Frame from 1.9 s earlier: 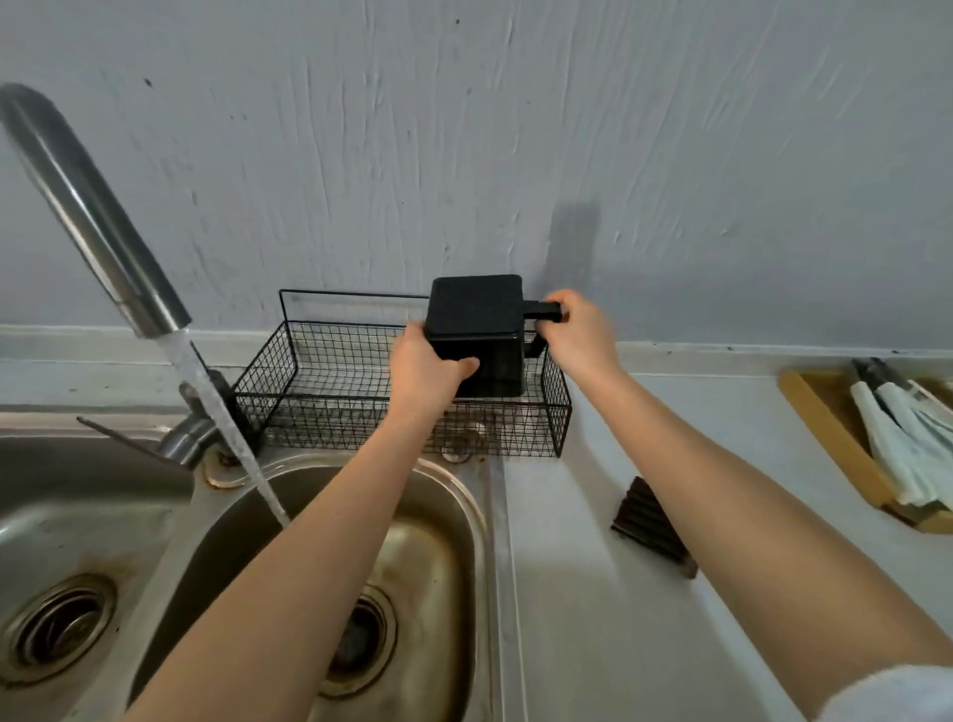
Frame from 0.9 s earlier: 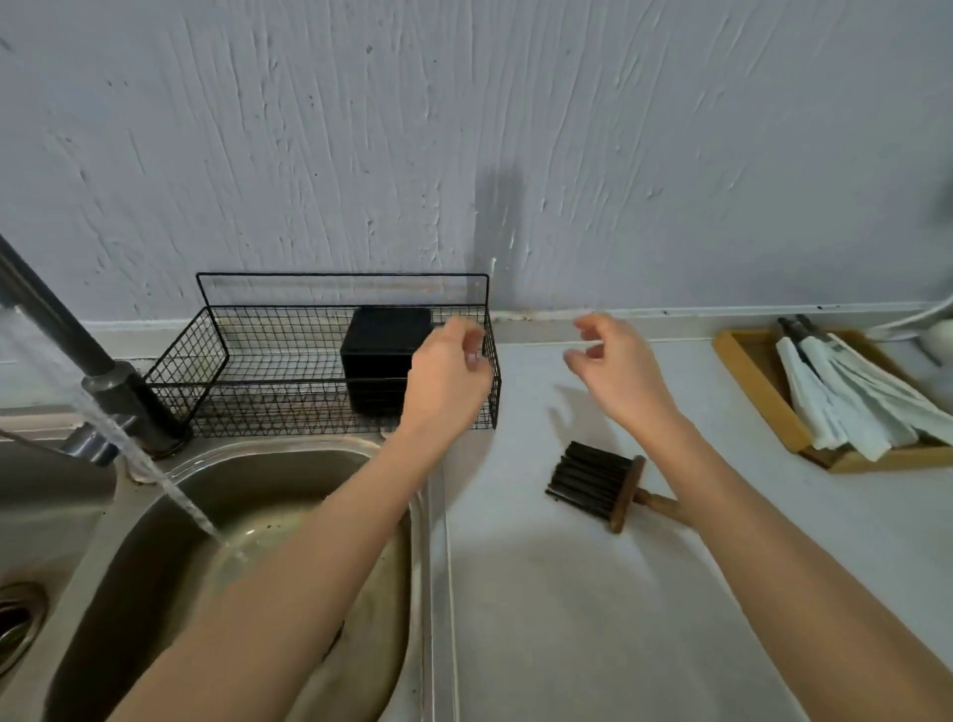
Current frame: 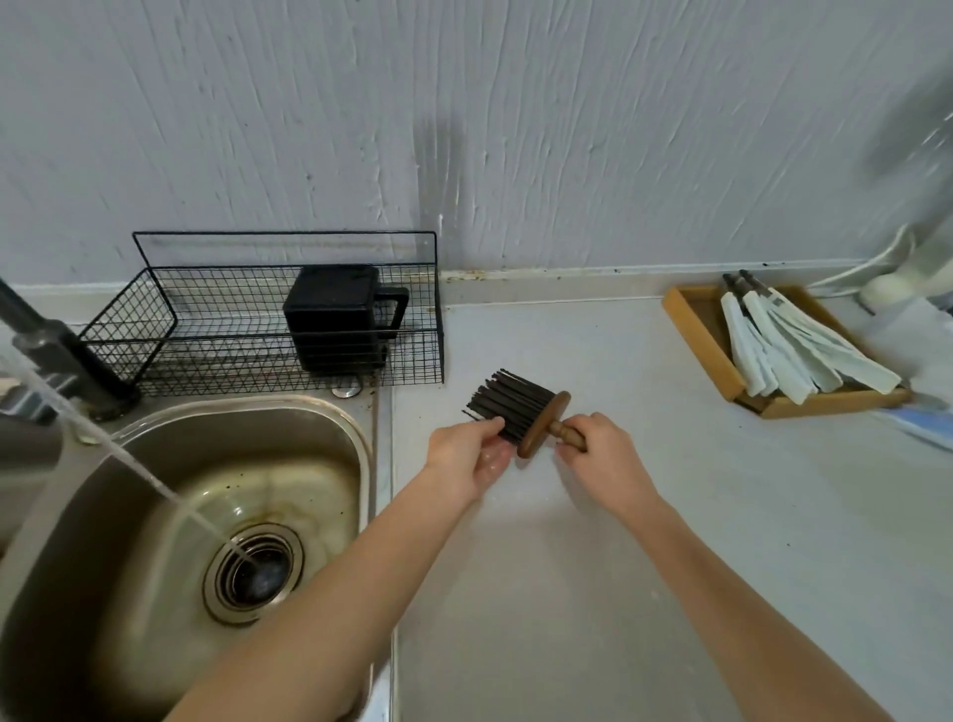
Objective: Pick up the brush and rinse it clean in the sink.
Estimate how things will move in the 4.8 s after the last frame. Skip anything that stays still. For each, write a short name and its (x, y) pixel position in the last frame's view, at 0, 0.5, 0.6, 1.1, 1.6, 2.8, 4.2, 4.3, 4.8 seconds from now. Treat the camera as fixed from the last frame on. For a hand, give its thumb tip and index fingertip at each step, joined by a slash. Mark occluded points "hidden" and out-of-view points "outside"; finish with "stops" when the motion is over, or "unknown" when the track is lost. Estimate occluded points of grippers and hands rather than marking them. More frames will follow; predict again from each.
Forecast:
wooden brush with black bristles: (532, 417) (294, 478) (246, 501) (190, 541) (189, 558) (131, 528) (177, 545) (162, 545) (180, 522)
left hand: (506, 425)/(501, 429) (273, 473)/(254, 481) (229, 483)/(216, 493) (177, 528)/(182, 520) (213, 498)/(221, 473) (176, 500)/(197, 510) (178, 496)/(206, 488) (172, 470)/(190, 487) (174, 454)/(187, 464)
right hand: (567, 442)/(559, 435) (344, 488)/(338, 463) (295, 507)/(300, 477) (208, 538)/(203, 564) (219, 566)/(198, 595) (167, 517)/(153, 557) (189, 520)/(210, 525) (185, 519)/(204, 525) (171, 523)/(206, 505)

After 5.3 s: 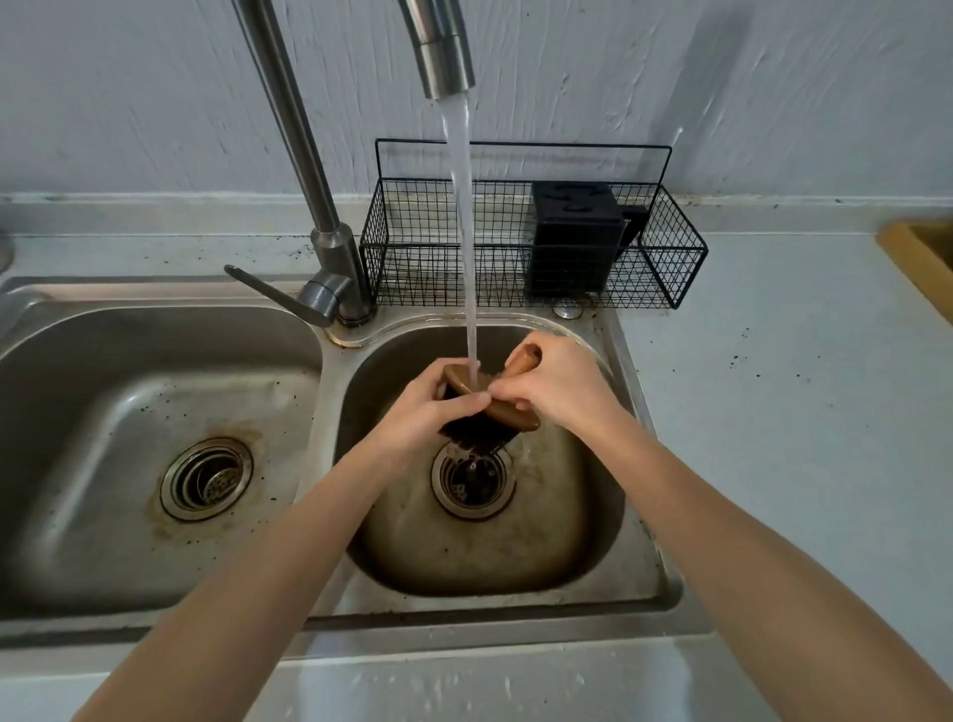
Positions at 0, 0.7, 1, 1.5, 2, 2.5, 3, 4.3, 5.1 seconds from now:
wooden brush with black bristles: (488, 408) (469, 425) (481, 412) (478, 410) (484, 393) (463, 378) (466, 366) (480, 374) (497, 384)
left hand: (489, 398)/(487, 370) (469, 358)/(491, 351) (470, 345)/(491, 340) (456, 317)/(462, 324) (483, 362)/(490, 357) (454, 400)/(460, 383) (454, 367)/(467, 368) (476, 389)/(477, 364) (466, 400)/(468, 379)
right hand: (485, 386)/(501, 370) (460, 391)/(459, 378) (481, 394)/(496, 368) (468, 411)/(463, 404) (486, 395)/(478, 383) (458, 398)/(459, 380) (462, 390)/(459, 367) (484, 406)/(480, 376) (498, 357)/(498, 351)

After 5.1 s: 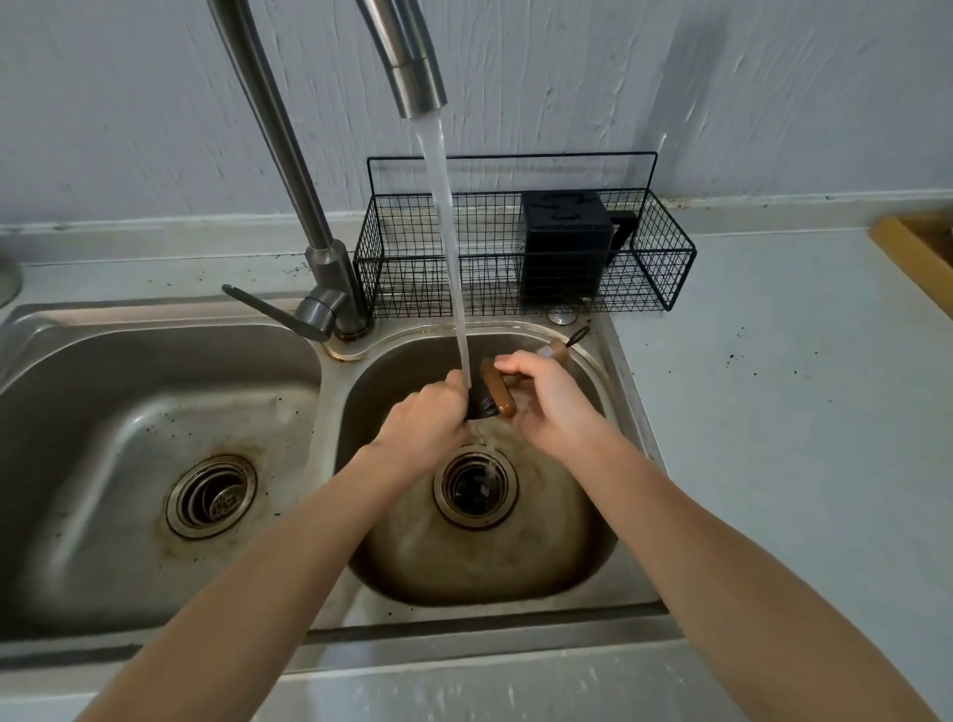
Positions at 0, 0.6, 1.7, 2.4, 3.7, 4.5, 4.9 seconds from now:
wooden brush with black bristles: (493, 392) (492, 383) (497, 401) (498, 397) (496, 388) (503, 368) (487, 385)
left hand: (463, 409)/(465, 387) (467, 434)/(475, 375) (455, 385)/(468, 374) (488, 396)/(479, 388) (459, 376)/(465, 387) (476, 402)/(486, 377) (440, 398)/(437, 354)
right hand: (492, 365)/(493, 359) (503, 361)/(508, 351) (510, 392)/(510, 389) (508, 373)/(524, 359) (512, 364)/(511, 360) (522, 352)/(520, 346) (501, 363)/(512, 364)

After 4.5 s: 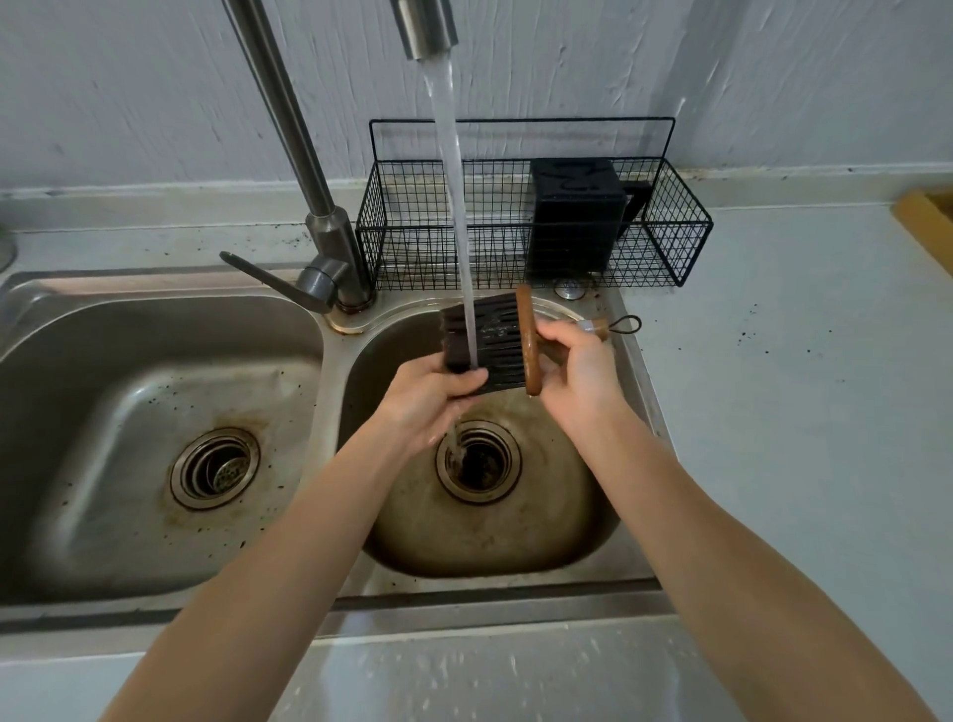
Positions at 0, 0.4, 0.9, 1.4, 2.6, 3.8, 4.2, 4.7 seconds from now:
wooden brush with black bristles: (509, 342) (493, 360) (485, 383) (471, 347) (481, 334) (493, 287) (495, 298) (489, 293)
metal faucet lever: (265, 277) (265, 277) (265, 277) (265, 277) (265, 277) (265, 277) (259, 270) (266, 254)
left hand: (482, 376)/(492, 351) (444, 372)/(441, 327) (459, 409)/(480, 384) (479, 368)/(485, 347) (484, 338)/(479, 315) (391, 273)/(397, 255) (282, 289)/(259, 267) (305, 257)/(270, 259)
right hand: (529, 326)/(528, 319) (508, 336)/(519, 337) (482, 354)/(489, 348) (463, 329)/(474, 336) (461, 328)/(476, 291) (483, 245)/(487, 243) (483, 262)/(487, 258) (476, 258)/(482, 257)

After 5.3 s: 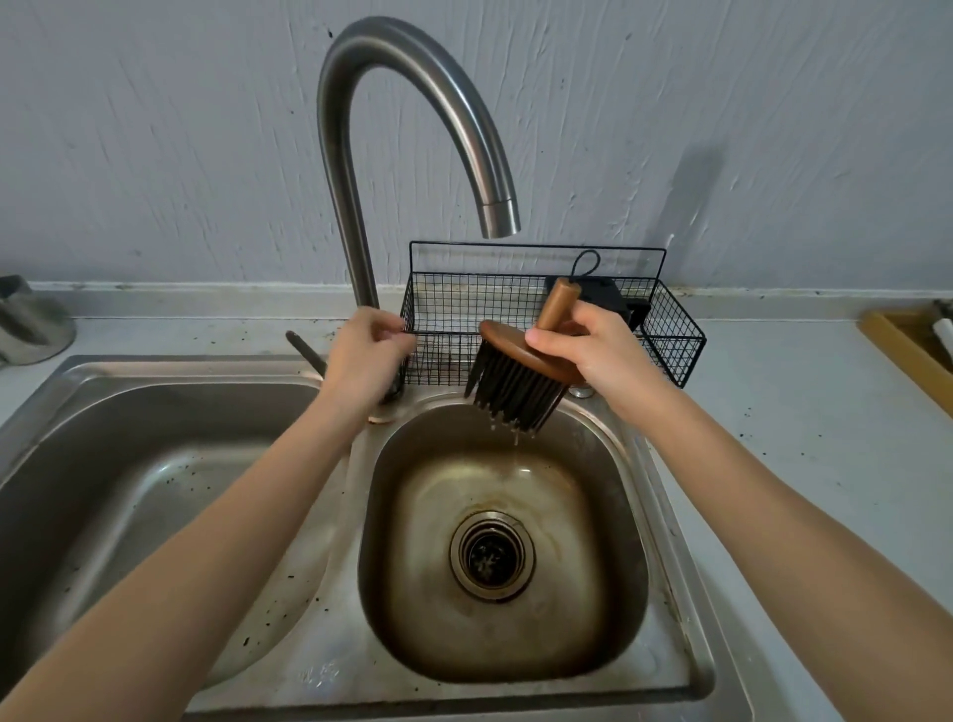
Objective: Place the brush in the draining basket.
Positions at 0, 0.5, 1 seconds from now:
wooden brush with black bristles: (526, 365) (508, 236) (450, 322)
left hand: (411, 330)/(404, 318) (473, 236)/(471, 229) (440, 302)/(441, 307)
right hand: (520, 329)/(523, 329) (538, 207)/(555, 201) (491, 315)/(502, 318)

